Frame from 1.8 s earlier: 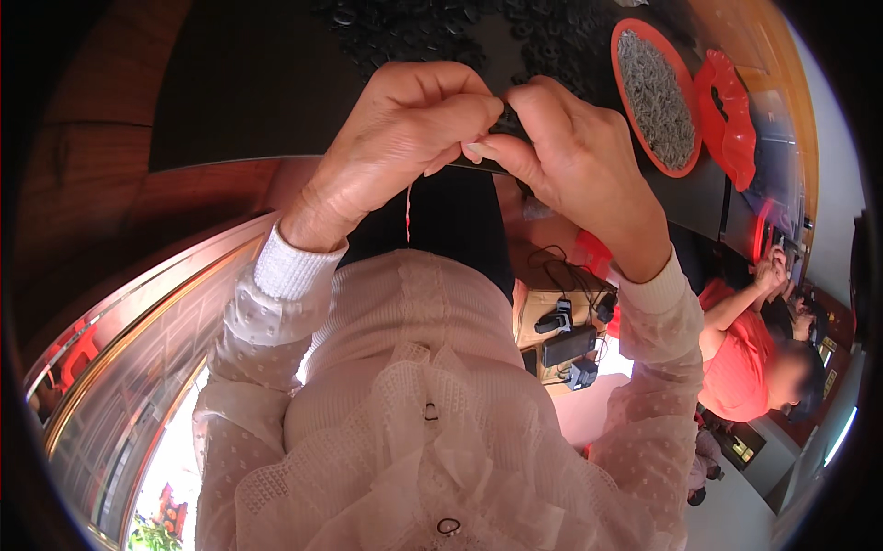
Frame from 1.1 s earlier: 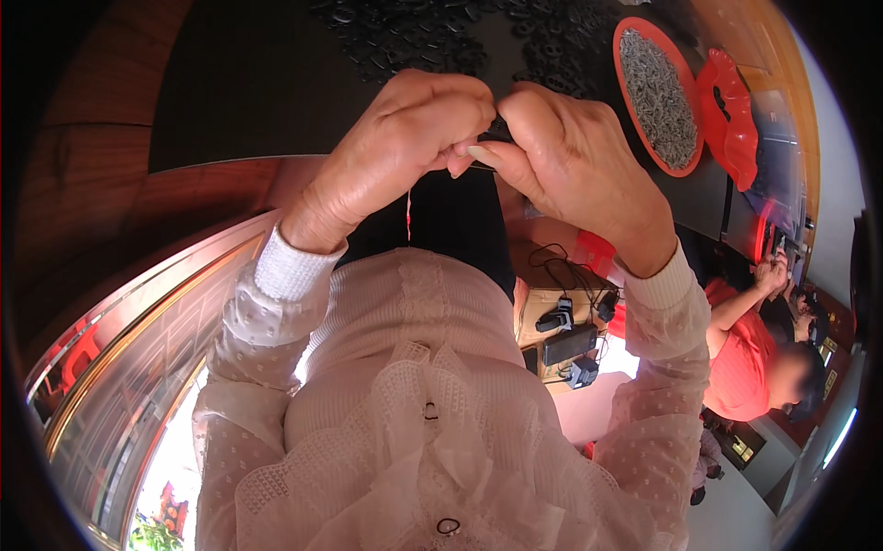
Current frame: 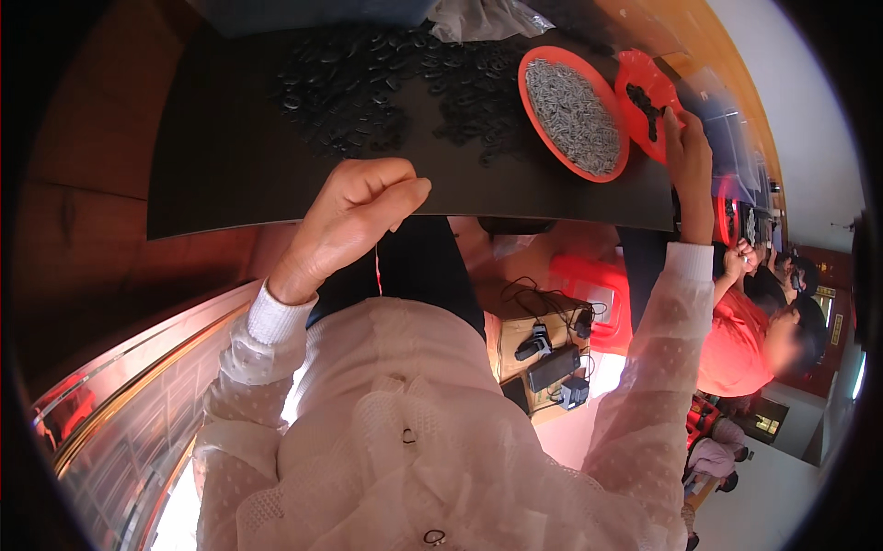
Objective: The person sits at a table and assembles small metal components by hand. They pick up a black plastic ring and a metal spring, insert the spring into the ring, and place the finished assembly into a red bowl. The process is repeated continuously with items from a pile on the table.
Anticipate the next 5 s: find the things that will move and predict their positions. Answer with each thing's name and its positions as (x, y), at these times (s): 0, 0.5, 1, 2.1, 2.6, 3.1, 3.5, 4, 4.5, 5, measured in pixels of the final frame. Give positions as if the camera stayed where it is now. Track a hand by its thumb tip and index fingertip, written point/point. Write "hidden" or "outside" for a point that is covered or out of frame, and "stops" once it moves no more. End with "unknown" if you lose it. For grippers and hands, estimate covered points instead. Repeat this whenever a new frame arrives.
left hand: (417, 187)/(390, 220) (47, 303)/(187, 410) unknown
right hand: (670, 113)/(676, 113) (786, 305)/(818, 249) unknown

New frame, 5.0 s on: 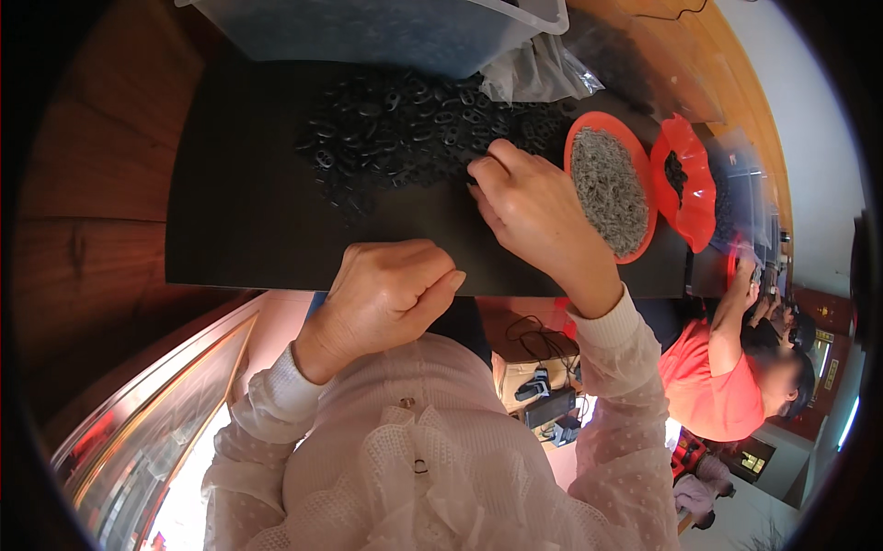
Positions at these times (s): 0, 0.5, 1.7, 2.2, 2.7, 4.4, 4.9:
small black plastic insert: (472, 180) hidden hidden hidden (479, 251) (455, 239) (456, 237)
left hand: (452, 275)/(432, 284) (442, 242)/(429, 244) (443, 245)/(446, 259) (467, 260)/(477, 282) (471, 263)/(472, 268) (447, 233)/(460, 252) (448, 232)/(460, 251)
right hand: (484, 188)/(493, 183) (461, 209)/(464, 205) (460, 249)/(475, 253) (478, 275)/(500, 265) (527, 246)/(533, 235) (603, 187)/(607, 184) (618, 181)/(620, 183)

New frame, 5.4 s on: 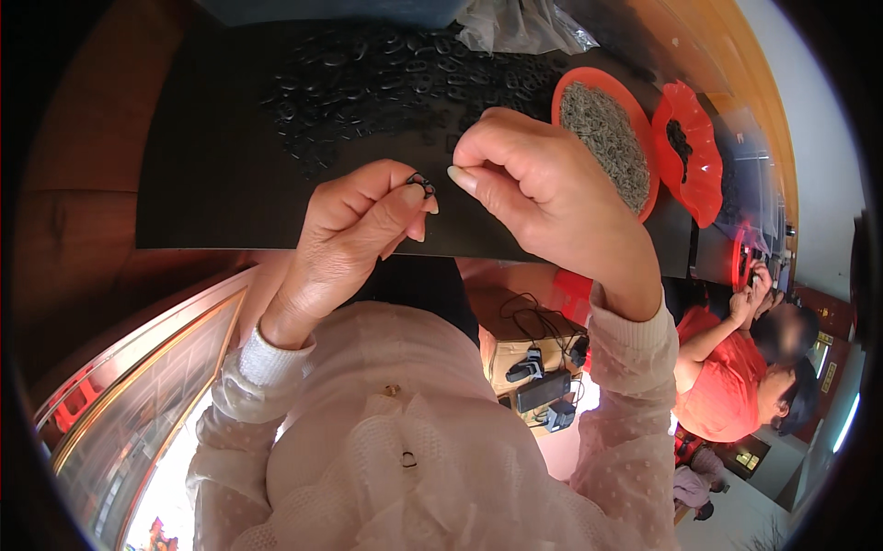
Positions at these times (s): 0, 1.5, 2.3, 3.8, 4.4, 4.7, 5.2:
small metal spring: (450, 168) (427, 188) (416, 185) (441, 191) (433, 188) stops
black plastic oval ring: hidden hidden hidden (453, 103) (453, 133) (453, 175) (443, 181)
left hand: (416, 187)/(432, 201) (412, 194)/(428, 213) (408, 193)/(423, 212) (417, 204)/(424, 212) (409, 203)/(419, 217) (404, 201)/(418, 220) (414, 200)/(422, 223)
right hand: (469, 173)/(479, 168) (441, 180)/(452, 175) (425, 182)/(440, 178) (476, 115)/(477, 103) (464, 146)/(468, 141) (465, 187)/(463, 188) (454, 193)/(457, 201)

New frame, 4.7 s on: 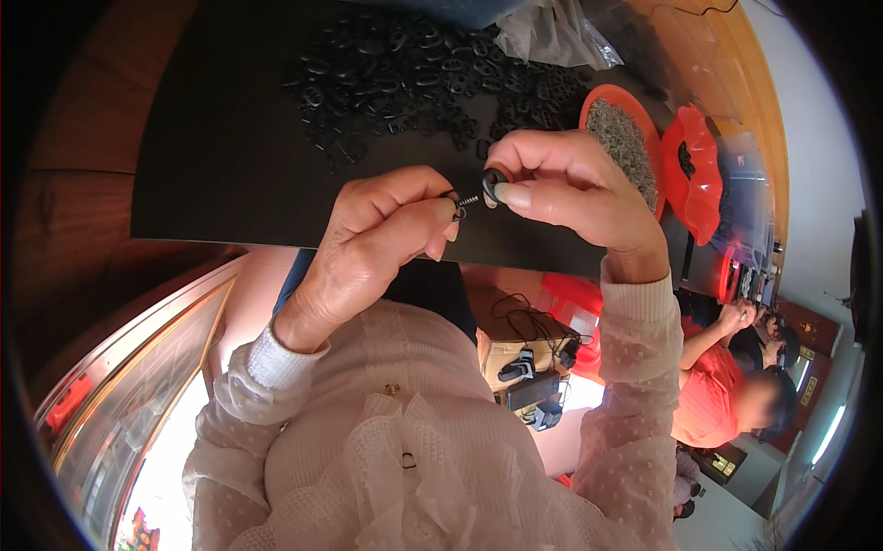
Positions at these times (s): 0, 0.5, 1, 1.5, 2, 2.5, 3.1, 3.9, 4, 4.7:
small black plastic insert: (454, 205) (457, 203) (458, 195) (449, 178) (461, 205) hidden hidden hidden hidden hidden
black plastic oval ring: (493, 185) (482, 189) (470, 189) (459, 178) (468, 208) (471, 225) (468, 234) (632, 177) (649, 173) hidden
left hand: (440, 206)/(452, 227) (450, 206)/(457, 230) (454, 194)/(468, 222) (444, 185)/(458, 211) (435, 191)/(440, 224) (456, 205)/(445, 239) (457, 221)/(455, 246) (464, 216)/(438, 258) stops
right hand: (506, 198)/(499, 198) (493, 203)/(491, 210) (484, 184)/(489, 196) (460, 194)/(492, 190) (453, 224)/(492, 196) (449, 241)/(495, 216) (447, 254)/(492, 234) (626, 192)/(624, 192) (655, 181)/(647, 186) (568, 119)/(562, 99)

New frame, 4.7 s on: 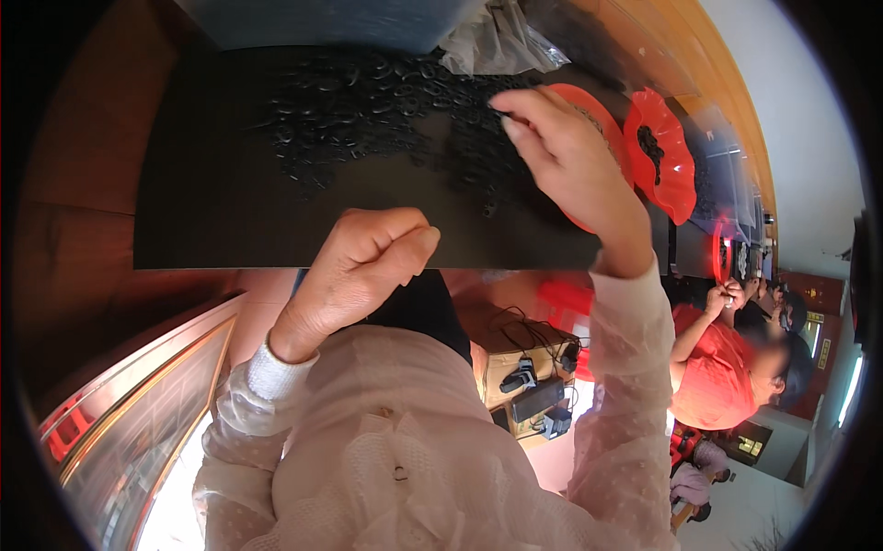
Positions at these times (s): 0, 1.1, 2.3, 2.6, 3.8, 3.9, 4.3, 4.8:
small black plastic insert: hidden hidden (450, 109) (408, 108) (429, 204) (433, 213) (422, 226) hidden
left hand: (424, 234)/(404, 270) (432, 244)/(410, 263) (419, 202)/(409, 214) (413, 190)/(404, 201) (434, 211)/(431, 228) (430, 220)/(427, 234) (405, 215)/(418, 254) (403, 236)/(411, 254)
right hand: (513, 126)/(506, 107) (425, 112)/(431, 102) (452, 117)/(449, 106) (421, 107)/(418, 102) (451, 220)/(430, 191) (458, 226)/(438, 198) (421, 237)/(424, 223) (416, 241)/(438, 232)

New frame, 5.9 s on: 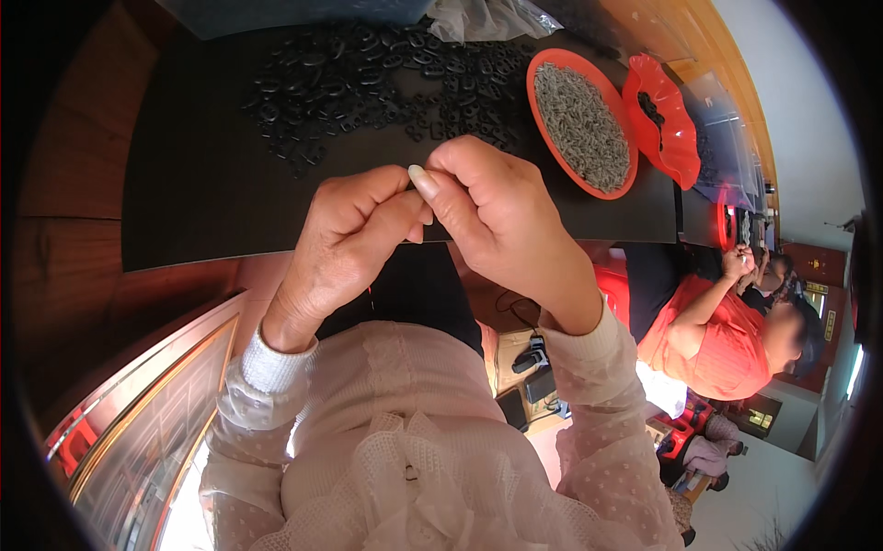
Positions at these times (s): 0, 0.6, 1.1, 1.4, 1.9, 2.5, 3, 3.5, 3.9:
small black plastic insert: (413, 186) (413, 197) (411, 203) (410, 208) (410, 214) (416, 205) stops
small metal spring: hidden hidden hidden hidden hidden hidden (544, 142) (425, 180) (417, 189)
left hand: (412, 191)/(423, 218) (396, 211)/(400, 240) (396, 211)/(411, 237) (393, 219)/(399, 246) (396, 222)/(404, 250) (398, 217)/(401, 246) (407, 207)/(416, 230) (400, 208)/(413, 228) (405, 214)/(412, 233)
right hand: (424, 182)/(449, 188) (588, 130)/(595, 125) (594, 127)/(593, 124) (577, 125)/(583, 123) (593, 122)/(599, 121) (599, 126)/(592, 117) (564, 137)/(553, 121) (444, 175)/(438, 176) (426, 179)/(431, 193)

